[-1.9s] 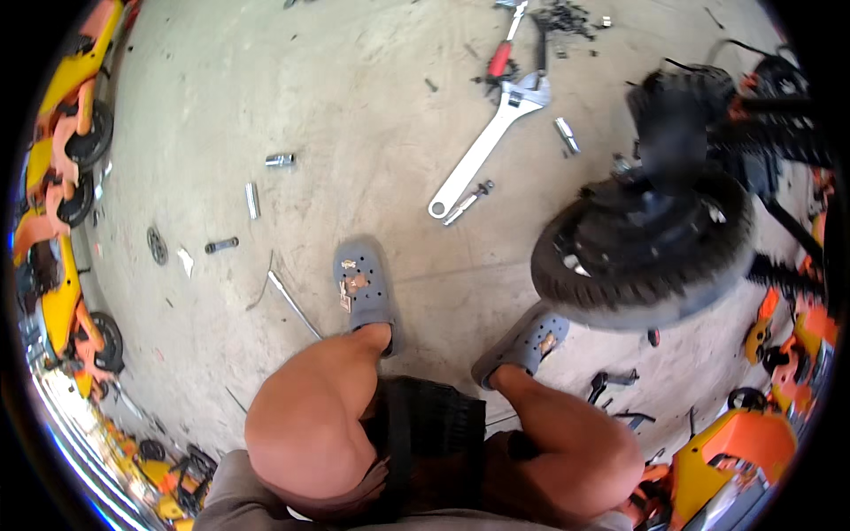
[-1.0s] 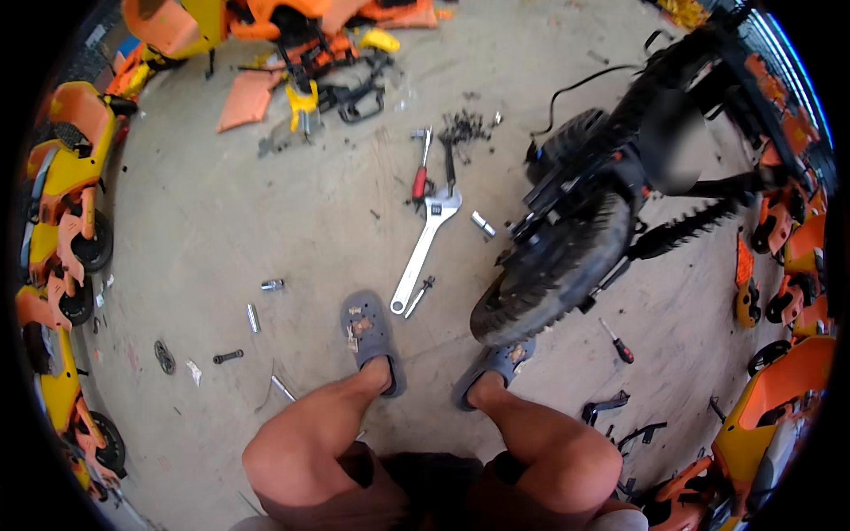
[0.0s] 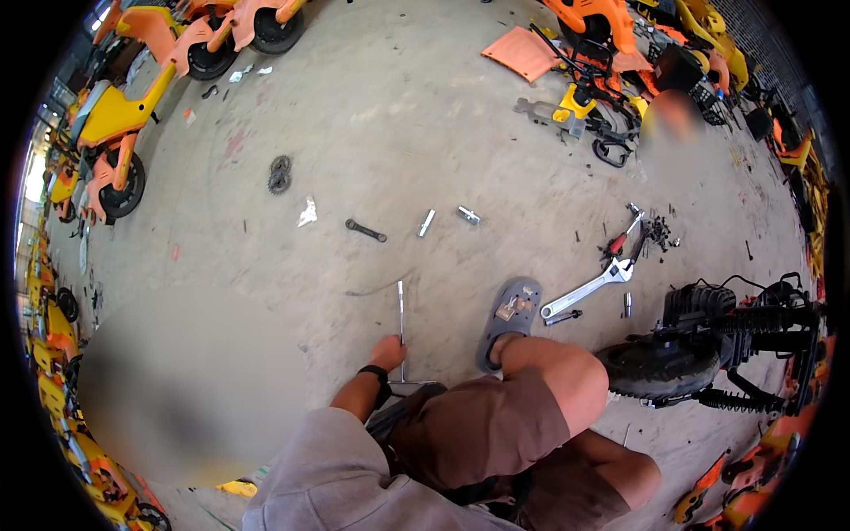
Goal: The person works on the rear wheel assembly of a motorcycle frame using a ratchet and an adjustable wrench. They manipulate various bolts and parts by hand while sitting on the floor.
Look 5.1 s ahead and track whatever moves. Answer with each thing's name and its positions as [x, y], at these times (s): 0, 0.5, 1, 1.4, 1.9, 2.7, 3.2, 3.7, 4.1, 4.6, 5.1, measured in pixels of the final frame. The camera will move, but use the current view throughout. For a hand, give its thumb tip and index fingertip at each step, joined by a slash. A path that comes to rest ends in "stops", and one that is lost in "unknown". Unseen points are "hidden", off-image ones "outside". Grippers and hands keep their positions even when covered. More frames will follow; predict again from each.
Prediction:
red-handled ratchet wrench: [624, 235] [624, 235] [624, 235] [624, 235] [624, 235] [624, 235] [624, 235] [624, 235] [623, 234] [625, 227] [754, 143]
black adjustable wrench: [640, 242] [640, 242] [640, 242] [640, 242] [640, 242] [649, 236] [671, 240] [686, 388] [714, 390] [711, 380] [686, 405]
left hand: [406, 346]/[399, 345] [379, 315]/[371, 314] [462, 279]/[462, 275] [562, 259]/[561, 255] [623, 268]/[629, 249] [633, 249]/[638, 242] [658, 203]/[654, 208] [654, 372]/[653, 351] [612, 252]/[603, 244] [617, 235]/[608, 235] [748, 165]/[735, 171]
right hand: [643, 496]/[625, 491] [643, 524]/[627, 518] [619, 504]/[611, 505] [635, 513]/[629, 513] [637, 518]/[635, 503] [633, 511]/[634, 501] [638, 459]/[620, 445] [687, 359]/[682, 352] [694, 387]/[685, 381] [693, 376]/[684, 370] [681, 378]/[673, 371]

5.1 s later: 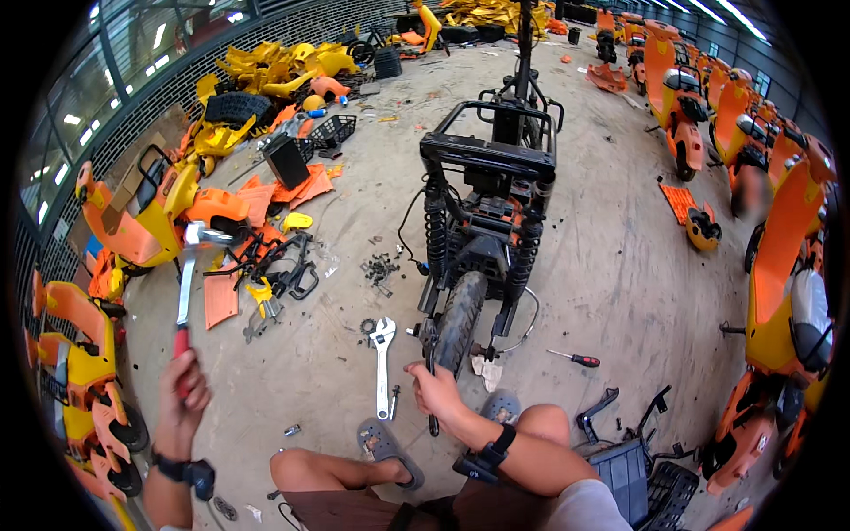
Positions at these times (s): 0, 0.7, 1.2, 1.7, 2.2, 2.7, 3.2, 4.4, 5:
red-handled ratchet wrench: [183, 316] [299, 357] [384, 257] [388, 250] [396, 242] [320, 283] [248, 348] [324, 311] [320, 313]
black adjustable wrench: [430, 378] [435, 348] [442, 347] [446, 348] [445, 367] [457, 451] [449, 499] [443, 501] hidden
left hand: [183, 352]/[189, 363] [317, 397]/[319, 368] [396, 283]/[396, 262] [396, 272]/[399, 249] [403, 269]/[405, 246] [338, 312]/[331, 286] [265, 365]/[259, 335] [332, 320]/[327, 306] [325, 328]/[321, 308]
right hand: [412, 368]/[406, 372] [419, 329]/[415, 336] [427, 328]/[420, 333] [432, 327]/[426, 330] [429, 349]/[419, 352] [440, 456]/[441, 463] [452, 507]/[461, 511] [461, 512]/[465, 511] [448, 500]/[456, 500]

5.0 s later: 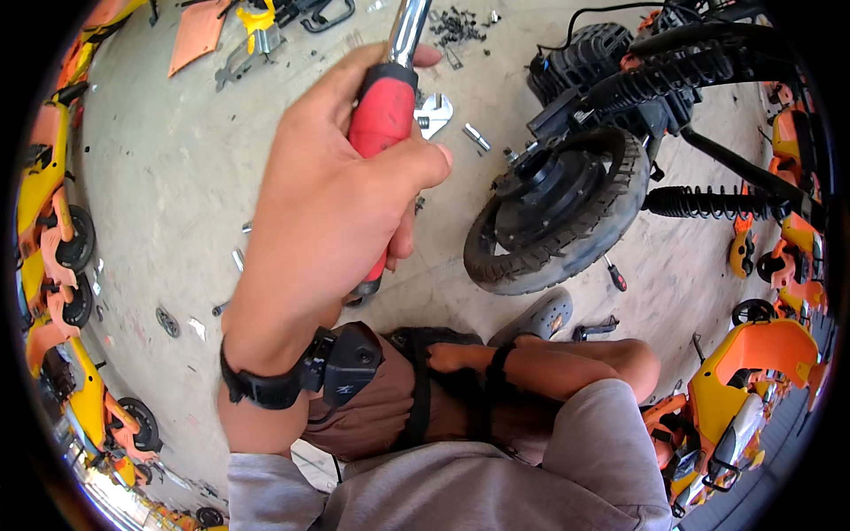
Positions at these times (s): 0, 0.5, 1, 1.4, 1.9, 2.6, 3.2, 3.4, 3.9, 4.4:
red-handled ratchet wrench: [394, 73] [417, 52] [392, 52] [488, 38] [608, 46] [634, 30] [617, 28] [615, 25] [603, 25] [605, 26]
black adjustable wrench: hidden hidden [434, 306] [597, 317] [686, 139] [685, 115] [681, 120] [686, 104] [695, 87] [703, 77]
left hand: [451, 150]/[432, 74] [459, 101]/[438, 54] [426, 134]/[429, 58] [515, 139]/[519, 57] [616, 123]/[621, 65] [632, 102]/[644, 57] [605, 95]/[626, 52] [605, 93]/[621, 51] [584, 91]/[610, 48] [589, 96]/[613, 50]
right hand: [424, 364]/[429, 362] [424, 369]/[428, 366] [444, 328]/[443, 329] [633, 287]/[585, 269] [708, 142]/[683, 114] [694, 128]/[672, 109] [691, 106]/[672, 100] [690, 95]/[678, 89] [695, 89]/[695, 80] [704, 86]/[706, 80]

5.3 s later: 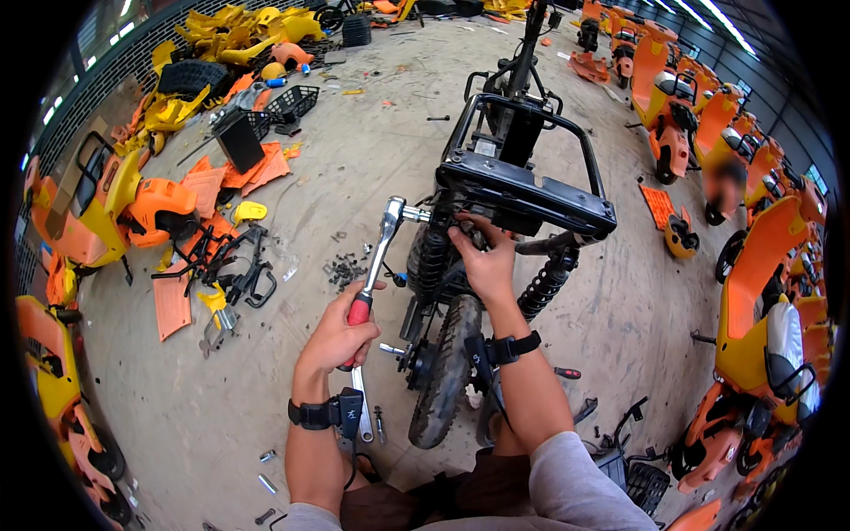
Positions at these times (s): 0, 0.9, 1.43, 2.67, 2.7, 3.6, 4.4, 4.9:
black adjustable wrench: [465, 232] [467, 236] [477, 287] [456, 272] [456, 271] [455, 271] [480, 233] [484, 240]
right hand: [454, 230]/[457, 219] [460, 239]/[477, 211] [504, 229]/[484, 229] [455, 254]/[457, 233] [456, 254]/[458, 233] [457, 248]/[453, 232] [456, 229]/[467, 216] [461, 247]/[466, 232]

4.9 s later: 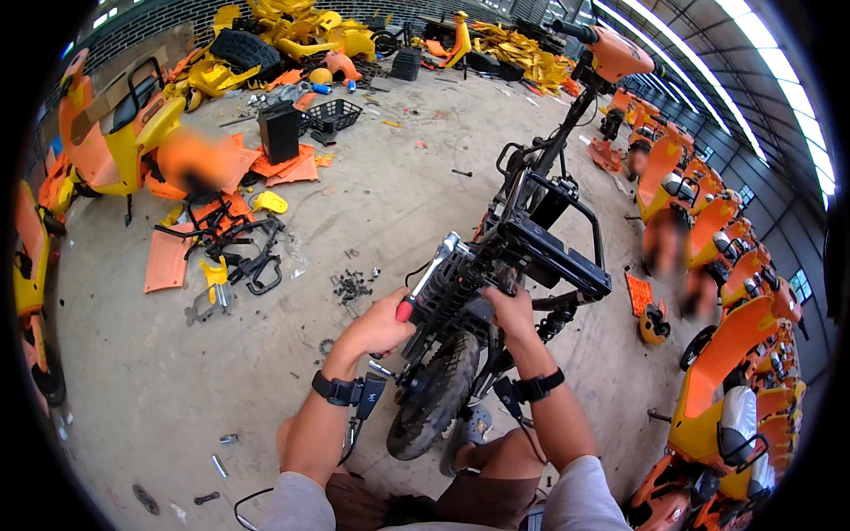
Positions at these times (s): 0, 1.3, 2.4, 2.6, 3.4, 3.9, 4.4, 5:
black adjustable wrench: [505, 285] [476, 313] [472, 304] [472, 304] [477, 318] [493, 301] [476, 294] [469, 294]
right hand: [486, 286]/[490, 276] [472, 324]/[475, 308] [467, 318]/[472, 304] [469, 314]/[472, 301] [483, 312]/[466, 311] [484, 297]/[482, 294] [469, 295]/[474, 285] [464, 298]/[465, 289]

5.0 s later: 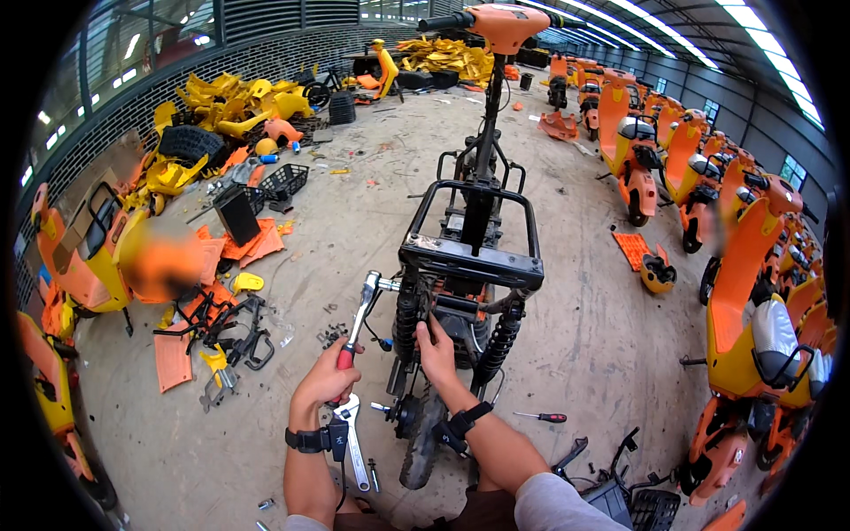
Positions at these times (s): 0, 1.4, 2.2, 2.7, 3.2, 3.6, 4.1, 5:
black adjustable wrench: [426, 319] [454, 310] [457, 303] [454, 298] [461, 312] [456, 309] [450, 318] [442, 308]
right hand: [419, 324]/[424, 314] [455, 318]/[461, 288] [456, 314]/[462, 284] [459, 310]/[458, 281] [447, 311]/[454, 320] [450, 310]/[460, 286] [436, 304]/[444, 325] [431, 287]/[429, 292]

